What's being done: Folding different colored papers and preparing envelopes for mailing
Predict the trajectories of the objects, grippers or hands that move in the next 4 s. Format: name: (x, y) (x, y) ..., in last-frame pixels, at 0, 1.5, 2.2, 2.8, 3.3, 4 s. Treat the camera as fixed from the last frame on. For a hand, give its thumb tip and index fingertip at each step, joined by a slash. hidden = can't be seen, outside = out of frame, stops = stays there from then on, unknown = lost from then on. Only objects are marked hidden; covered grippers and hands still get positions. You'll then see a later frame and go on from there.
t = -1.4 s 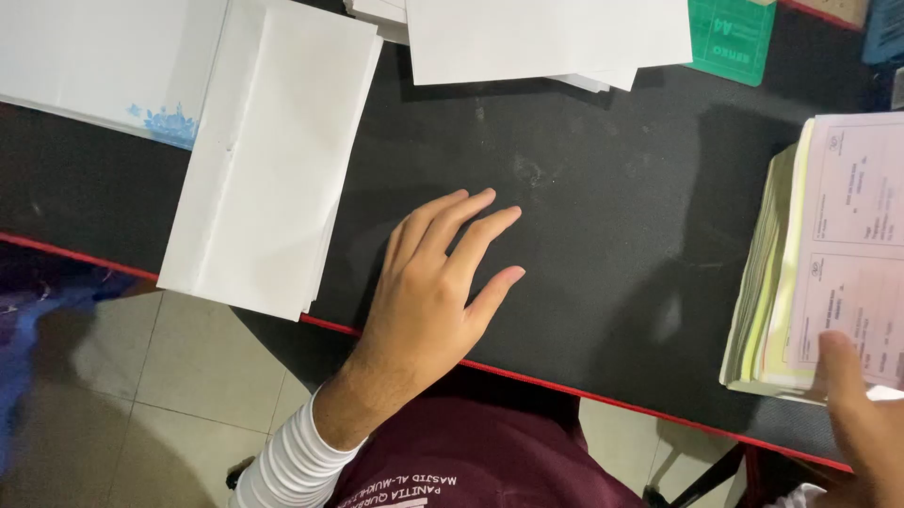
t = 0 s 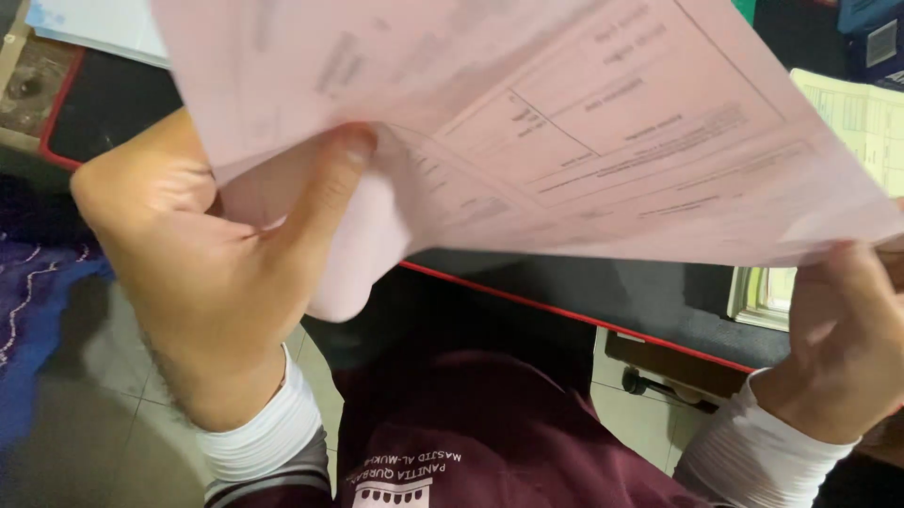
pink printed paper form: (523, 127) (578, 179) (567, 151) (559, 157) (558, 159) (554, 147)
left hand: (356, 128)/(301, 180) (495, 151)/(475, 123) (527, 148)/(503, 96) (536, 164)/(494, 104) (525, 159)/(489, 105) (479, 131)/(452, 67)
right hand: (837, 235)/(861, 199) (699, 177)/(715, 151) (702, 149)/(726, 107) (676, 176)/(681, 128) (635, 169)/(636, 108) (655, 170)/(689, 86)

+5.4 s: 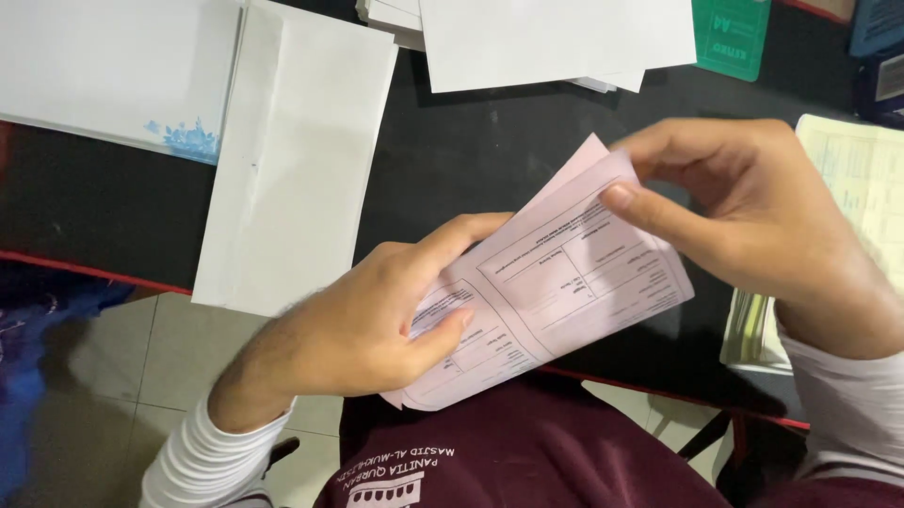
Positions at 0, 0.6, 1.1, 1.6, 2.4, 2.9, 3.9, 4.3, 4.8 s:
pink printed paper form: (544, 282) (575, 276) (556, 268) (555, 271) (609, 206) (618, 259) (545, 233) (547, 222) (545, 217)
left hand: (472, 317)/(523, 223) (591, 219)/(636, 162) (585, 202)/(635, 150) (574, 205)/(631, 145) (511, 197)/(555, 135) (500, 230)/(536, 180) (462, 173)/(496, 154) (462, 151)/(473, 172) (491, 177)/(462, 148)
right hand: (606, 198)/(590, 177) (644, 179)/(637, 177) (637, 178)/(635, 181) (632, 179)/(630, 182) (769, 104)/(773, 113) (771, 158)/(761, 167) (649, 171)/(654, 174) (643, 158)/(620, 157) (659, 181)/(619, 167)

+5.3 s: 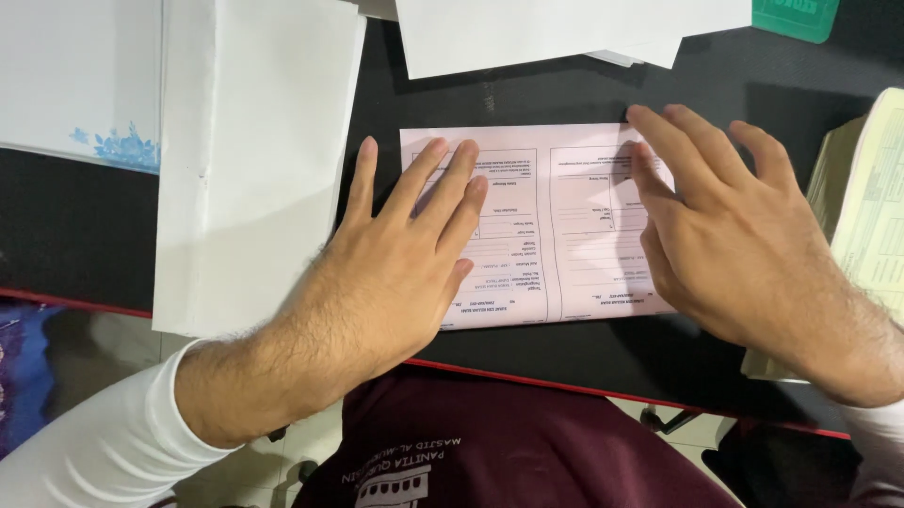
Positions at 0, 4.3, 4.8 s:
pink printed paper form: (544, 226) (533, 245) (533, 248)
left hand: (473, 267)/(478, 181) (402, 338)/(478, 213) (426, 322)/(479, 218)

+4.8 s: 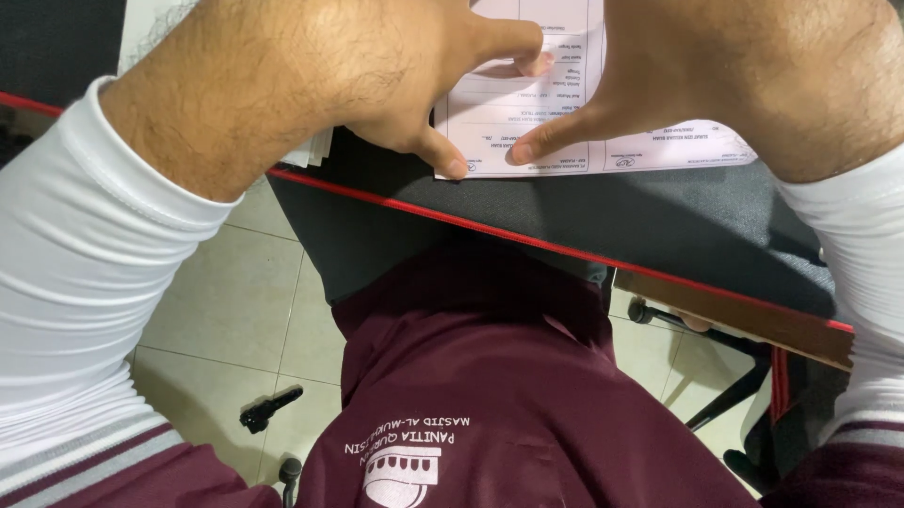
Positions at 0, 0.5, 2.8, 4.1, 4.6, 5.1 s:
pink printed paper form: (579, 82) (594, 87) (595, 89) (588, 79) (586, 64) (588, 62)
left hand: (450, 178)/(515, 60) (445, 179)/(520, 62) (445, 188)/(526, 61) (466, 239)/(477, 174) (473, 235)/(455, 177) (487, 237)/(455, 178)

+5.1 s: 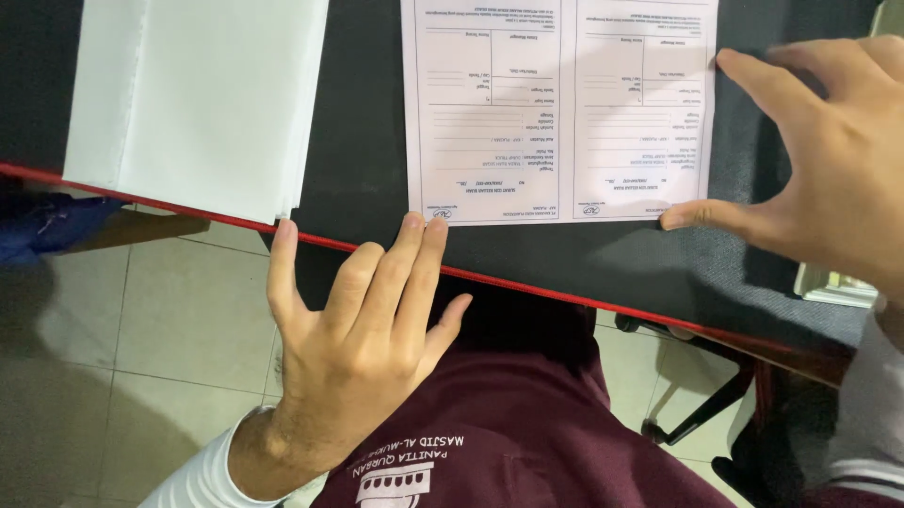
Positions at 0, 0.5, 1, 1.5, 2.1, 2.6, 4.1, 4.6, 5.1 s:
pink printed paper form: (562, 106) (560, 114) (564, 116) (564, 119) (569, 123) (573, 107) (577, 72) (577, 83) (576, 90)
left hand: (466, 280)/(432, 226) (484, 306)/(444, 234) (488, 287)/(460, 221) (502, 309)/(476, 225) (503, 302)/(442, 221) (512, 284)/(440, 226) (498, 74)/outside (495, 84)/outside (530, 97)/(560, 99)
right hand: (665, 227)/(729, 53) (453, 344)/(451, 241) (542, 320)/(573, 225) (629, 295)/(659, 219) (478, 304)/(505, 216) (653, 272)/(696, 224) (670, 117)/outside (732, 89)/(710, 71) (766, 123)/(738, 136)

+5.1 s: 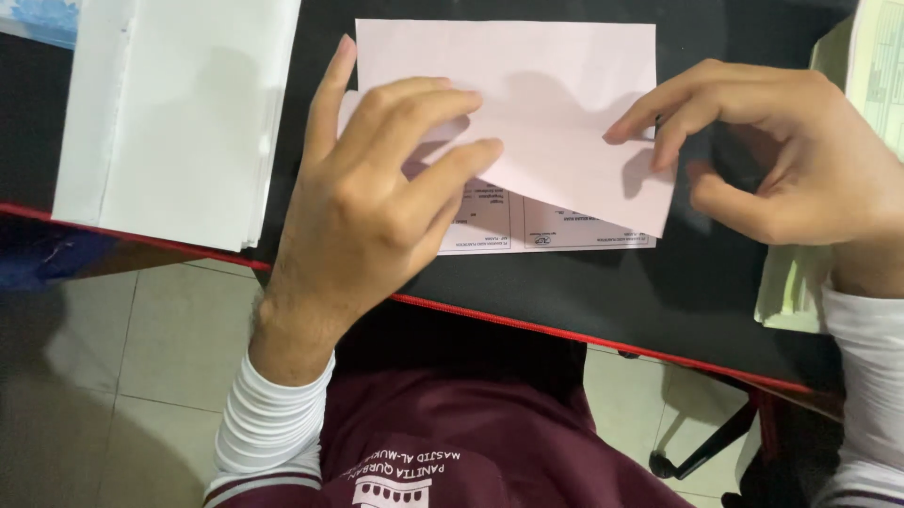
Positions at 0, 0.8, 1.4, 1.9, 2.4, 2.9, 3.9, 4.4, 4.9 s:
pink printed paper form: (508, 138) (501, 155) (504, 156) (500, 157) (510, 149) (514, 149) (511, 156) (510, 157) (494, 162)
left hand: (464, 146)/(486, 149) (590, 323)/(582, 256) (587, 322)/(577, 256) (582, 318)/(573, 253) (572, 319)/(561, 257) (572, 317)/(558, 257) (568, 316)/(561, 259) (564, 307)/(557, 253) (569, 314)/(565, 251)
right hand: (693, 166)/(666, 179) (613, 203)/(596, 142) (621, 240)/(588, 142) (624, 250)/(584, 142) (635, 253)/(593, 128) (638, 251)/(596, 128) (637, 250)/(592, 129) (635, 250)/(595, 132) (635, 247)/(585, 144)

